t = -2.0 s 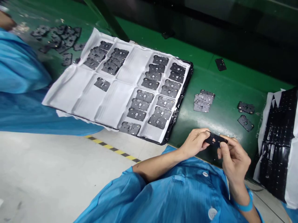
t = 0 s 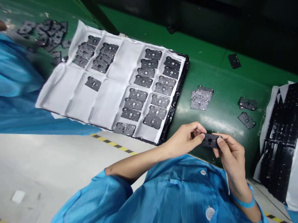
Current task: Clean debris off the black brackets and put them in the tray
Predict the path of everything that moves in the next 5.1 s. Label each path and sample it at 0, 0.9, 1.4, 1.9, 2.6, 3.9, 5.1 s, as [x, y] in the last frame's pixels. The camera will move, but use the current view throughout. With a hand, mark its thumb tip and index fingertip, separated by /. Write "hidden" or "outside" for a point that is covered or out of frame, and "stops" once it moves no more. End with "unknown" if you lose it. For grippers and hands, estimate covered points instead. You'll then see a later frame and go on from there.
black bracket: [211, 141] [198, 107] stops
black bracket: [247, 120] [246, 122] [230, 132] [235, 136] [238, 140] [232, 136] [226, 136]
left hand: [205, 136]/[205, 138] [190, 106]/[191, 102] [224, 135]/[223, 132] [227, 137]/[220, 143] [231, 140]/[222, 146] [229, 136]/[218, 143] [217, 128]/[211, 137]
right hand: [217, 137]/[211, 136] [245, 126]/[251, 117] [229, 134]/[224, 132] [240, 138]/[230, 131] [245, 137]/[231, 137] [236, 138]/[226, 134] [228, 138]/[221, 135]

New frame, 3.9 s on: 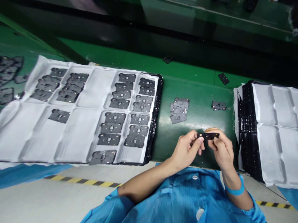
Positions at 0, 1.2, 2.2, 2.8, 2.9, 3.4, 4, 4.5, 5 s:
black bracket: [208, 136] [202, 138] [202, 133] [201, 135] [200, 135] [199, 135] [198, 137] [199, 139] [200, 142]
left hand: [206, 137]/[200, 145] [195, 132]/[193, 142] [198, 130]/[195, 133] [198, 131]/[196, 136] [198, 132]/[197, 135] [196, 130]/[199, 133] [196, 132]/[197, 136] [196, 134]/[197, 139] [196, 137]/[199, 143]
right hand: [213, 137]/[205, 135] [207, 138]/[199, 137] [220, 135]/[212, 135] [205, 137]/[204, 141] [205, 137]/[204, 141] [203, 137]/[203, 141] [201, 139]/[201, 144] [205, 138]/[202, 137] [207, 137]/[203, 139]

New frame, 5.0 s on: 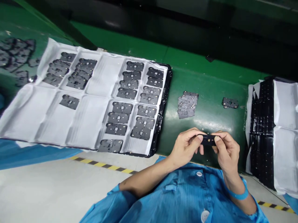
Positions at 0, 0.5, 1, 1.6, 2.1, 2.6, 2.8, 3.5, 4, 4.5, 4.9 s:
black bracket: [209, 140] [206, 141] [205, 141] [203, 141] [189, 125] [186, 116] stops
black bracket: [210, 58] [210, 58] [210, 58] [210, 58] [210, 58] [210, 58] [210, 58] [233, 48] [246, 60] [264, 165] [278, 168]
small dark scraper blade: hidden hidden hidden hidden [201, 128] [203, 130] [202, 130] [208, 129] [225, 127] hidden hidden
left hand: [206, 135]/[207, 141] [204, 134]/[206, 140] [203, 134]/[206, 140] [201, 140]/[201, 140] [183, 125]/[183, 125] [181, 116]/[180, 112] [183, 122]/[180, 113] [235, 69]/[228, 60] [230, 70]/[230, 69] [218, 138]/[218, 136] [218, 148]/[215, 127]
right hand: [216, 136]/[211, 138] [213, 137]/[209, 140] [211, 138]/[206, 138] [209, 138]/[205, 137] [206, 136]/[205, 128] [206, 136]/[204, 131] [205, 136]/[202, 132] [212, 133]/[207, 131] [227, 135]/[226, 129] [236, 134]/[227, 126] [249, 144]/[246, 133]

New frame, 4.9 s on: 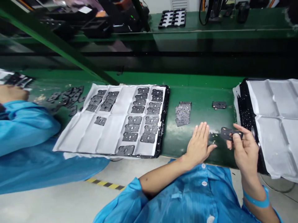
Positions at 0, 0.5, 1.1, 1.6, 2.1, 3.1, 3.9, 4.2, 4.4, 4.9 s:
black bracket: [231, 134] [203, 122] [194, 118] [194, 118] [194, 117] [194, 115] [186, 115] [187, 115] [188, 114] [190, 116]
left hand: [216, 146]/[210, 127] [206, 134]/[208, 139] [203, 133]/[203, 143] [203, 131]/[202, 143] [203, 132]/[202, 143] [202, 130]/[201, 141] [198, 126]/[199, 138] [199, 125]/[197, 138] [199, 125]/[196, 137] [201, 131]/[198, 138]
right hand: [234, 133]/[233, 125] [215, 134]/[214, 128] [214, 130]/[208, 132] [213, 131]/[208, 131] [213, 129]/[207, 132] [213, 129]/[207, 129] [209, 131]/[204, 130] [209, 132]/[203, 131] [209, 132]/[203, 131] [210, 130]/[206, 131]

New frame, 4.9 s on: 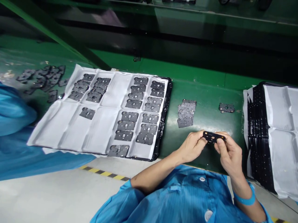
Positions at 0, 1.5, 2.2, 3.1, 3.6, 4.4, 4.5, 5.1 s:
black bracket: [213, 138] [217, 135] [215, 137] [214, 139] [213, 140] [209, 143] [209, 143] [186, 126]
left hand: [207, 138]/[203, 145] [210, 131]/[214, 132] [210, 130]/[211, 133] [211, 134]/[210, 137] [209, 134]/[209, 138] [205, 139]/[208, 141] [204, 140]/[208, 141] [180, 127]/[181, 126]
right hand: [218, 139]/[212, 139] [219, 138]/[216, 132] [217, 138]/[213, 133] [220, 137]/[215, 136] [219, 138]/[213, 137] [216, 139]/[209, 138] [215, 138]/[209, 140] [208, 131]/[207, 123]

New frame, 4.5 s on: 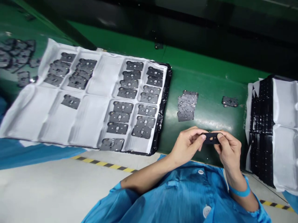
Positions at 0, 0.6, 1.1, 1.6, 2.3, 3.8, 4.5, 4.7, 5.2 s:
black bracket: [211, 138] [187, 120] [185, 118] [189, 118] [186, 120] stops
black bracket: [230, 102] [230, 102] [224, 100] [225, 102] [218, 140] [213, 141] [218, 140] [218, 140] [217, 136]
left hand: [208, 136]/[210, 137] [181, 121]/[182, 120] [187, 119]/[183, 115] [194, 125]/[189, 121] [223, 143]/[208, 145] [216, 142]/[207, 150] [215, 143]/[210, 149] [215, 143]/[210, 149] [214, 139]/[210, 145]
right hand: [218, 133]/[211, 135] [211, 126]/[209, 118] [232, 101]/[229, 94] [230, 108]/[225, 102] [220, 142]/[215, 137] [221, 138]/[216, 136] [220, 137]/[214, 140] [220, 137]/[213, 139] [223, 140]/[215, 136]

